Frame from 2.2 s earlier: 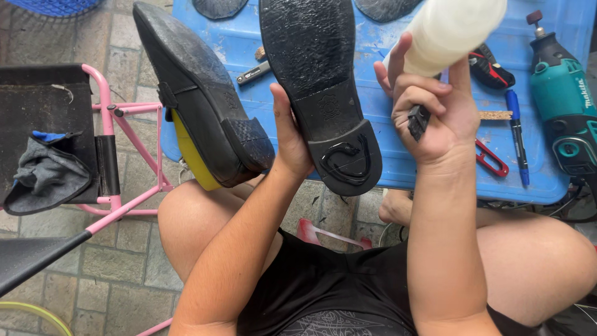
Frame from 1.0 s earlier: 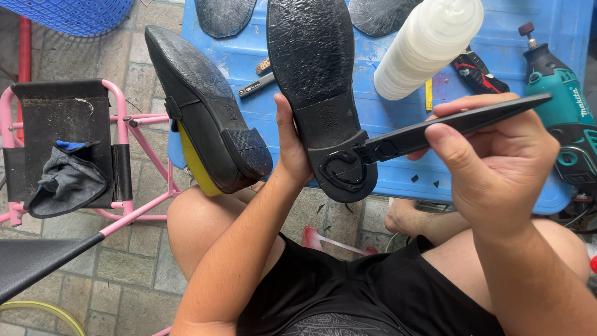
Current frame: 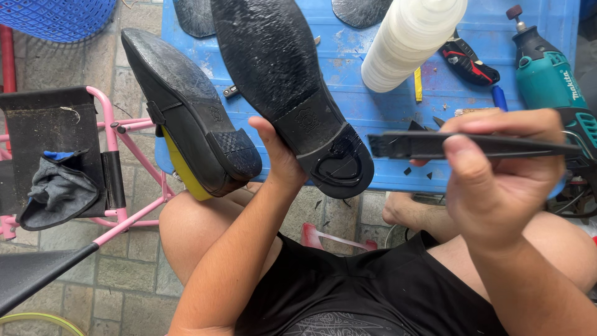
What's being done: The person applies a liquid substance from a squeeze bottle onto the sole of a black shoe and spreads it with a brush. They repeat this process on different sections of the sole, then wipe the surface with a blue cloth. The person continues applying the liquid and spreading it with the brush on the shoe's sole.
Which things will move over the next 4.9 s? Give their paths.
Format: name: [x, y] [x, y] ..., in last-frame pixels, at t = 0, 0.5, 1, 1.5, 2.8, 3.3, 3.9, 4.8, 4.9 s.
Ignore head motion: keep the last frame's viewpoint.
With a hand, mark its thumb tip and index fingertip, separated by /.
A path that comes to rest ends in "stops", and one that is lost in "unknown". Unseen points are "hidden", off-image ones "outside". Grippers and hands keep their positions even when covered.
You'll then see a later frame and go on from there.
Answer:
black loafer on a yellow last: [284, 82] [271, 95] [273, 96] [266, 115] [286, 167] [304, 177] [305, 182] [288, 164] [288, 164]
black plastic brush: [471, 147] [457, 145] [463, 143] [479, 143] [510, 131] [489, 137] [485, 152] [450, 186] [473, 208]
left hand: [254, 122]/[316, 104] [260, 143]/[311, 109] [278, 156]/[309, 112] [308, 169]/[302, 116] [344, 184]/[322, 158] [350, 198]/[331, 152] [351, 198]/[343, 167] [340, 187]/[333, 175] [340, 186]/[333, 169]
right hand: [457, 137]/[481, 122] [447, 137]/[464, 130] [455, 139]/[467, 131] [475, 137]/[487, 131] [506, 118]/[525, 120] [490, 128]/[502, 129] [492, 142]/[507, 142] [434, 182]/[456, 169] [434, 191]/[460, 177]

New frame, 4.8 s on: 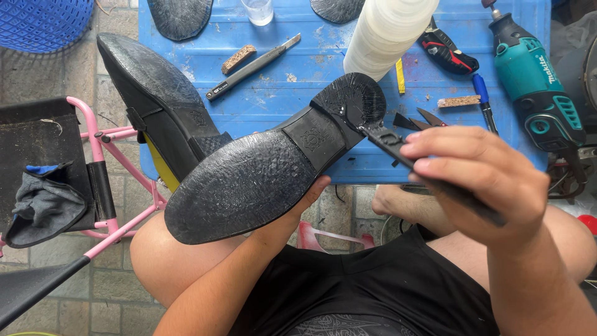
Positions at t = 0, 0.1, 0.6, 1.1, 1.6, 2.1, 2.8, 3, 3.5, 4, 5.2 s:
black plastic brush: [431, 175] [453, 194] [437, 186] [394, 169] [399, 160] [458, 85] [446, 90] [464, 96] [419, 126] [387, 144] [495, 113]
left hand: [328, 183]/[321, 171] [328, 182]/[320, 166] [332, 187]/[311, 151] [333, 189]/[316, 156] [333, 189]/[316, 157] [333, 191]/[314, 156] [333, 189]/[315, 154] [334, 190]/[316, 154] [333, 190]/[317, 155] [331, 190]/[316, 156] [331, 192]/[312, 158]
right hand: [416, 171]/[435, 158] [416, 181]/[438, 165] [396, 167]/[422, 153] [373, 156]/[386, 143] [366, 152]/[382, 133] [425, 82]/[439, 75] [430, 94]/[439, 83] [428, 101]/[448, 82] [378, 123]/[389, 100] [359, 133]/[374, 113] [504, 121]/[512, 115]

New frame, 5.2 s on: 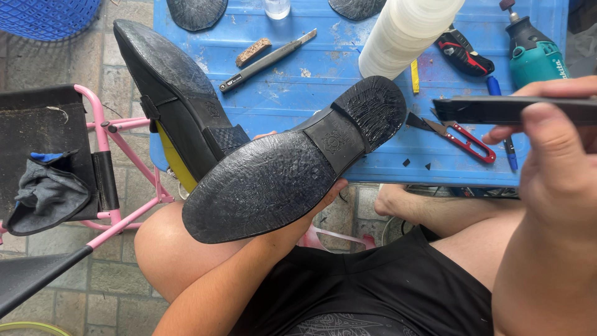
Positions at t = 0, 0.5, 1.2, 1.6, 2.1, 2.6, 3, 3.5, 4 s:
black loafer on a yellow last: [293, 164] [291, 165] [287, 161] [316, 172] [334, 138] [336, 125] [338, 124] [331, 125] [331, 125]
black plastic brush: [522, 111] [466, 144] [529, 146] [520, 184] [490, 202] [543, 191] [574, 180] [505, 141] outside
left hand: [345, 187]/[327, 153] [346, 183]/[327, 146] [338, 187]/[330, 172] [329, 227]/[320, 163] [328, 146]/[311, 118] [354, 121]/[309, 112] [356, 118]/[298, 116] [311, 160]/[267, 144] [46, 178]/[32, 181]
right hand: [531, 120]/[539, 114] [478, 139]/[482, 135] [570, 139]/[546, 142] [518, 168]/[500, 160] [481, 187]/[444, 153] outside/[531, 173] outside/[582, 184] [558, 191]/[515, 174] outside

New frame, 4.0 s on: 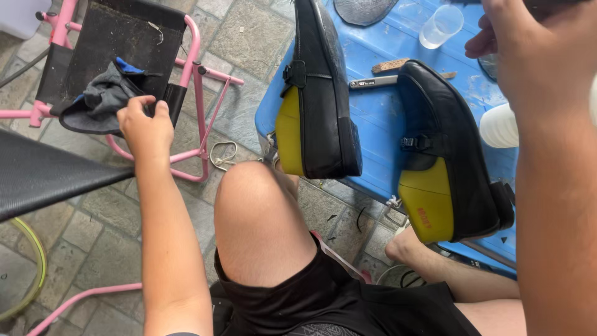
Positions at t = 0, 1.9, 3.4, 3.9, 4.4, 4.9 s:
black plastic brush: [550, 6] [467, 19] hidden [581, 24] outside outside
blue and grey cloth: [105, 99] [360, 31] [389, 67] [379, 84] [366, 224] [356, 259]
left hand: [162, 92]/[147, 88] outside outside/[443, 9] [502, 31]/[485, 44] [526, 250]/[493, 218] [558, 278]/[528, 257]
right hand: outside/[487, 18] outside/[477, 9] unknown

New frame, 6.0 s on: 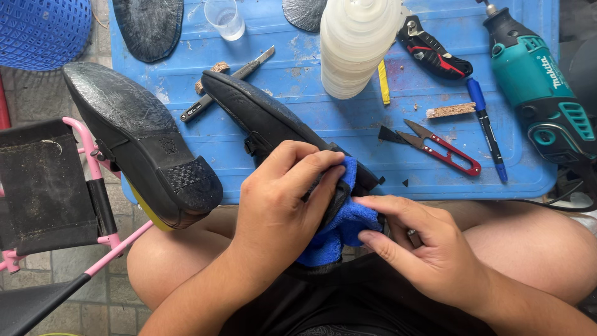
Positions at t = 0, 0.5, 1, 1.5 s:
blue and grey cloth: [338, 219] [346, 221] [356, 226] [356, 224]
left hand: [339, 171]/[338, 156] [347, 183]/[353, 159] [356, 198]/[362, 176] [360, 195]/[365, 175]
right hand: [366, 241]/[358, 201] [373, 232]/[371, 196] [382, 232]/[375, 203] [383, 232]/[378, 204]

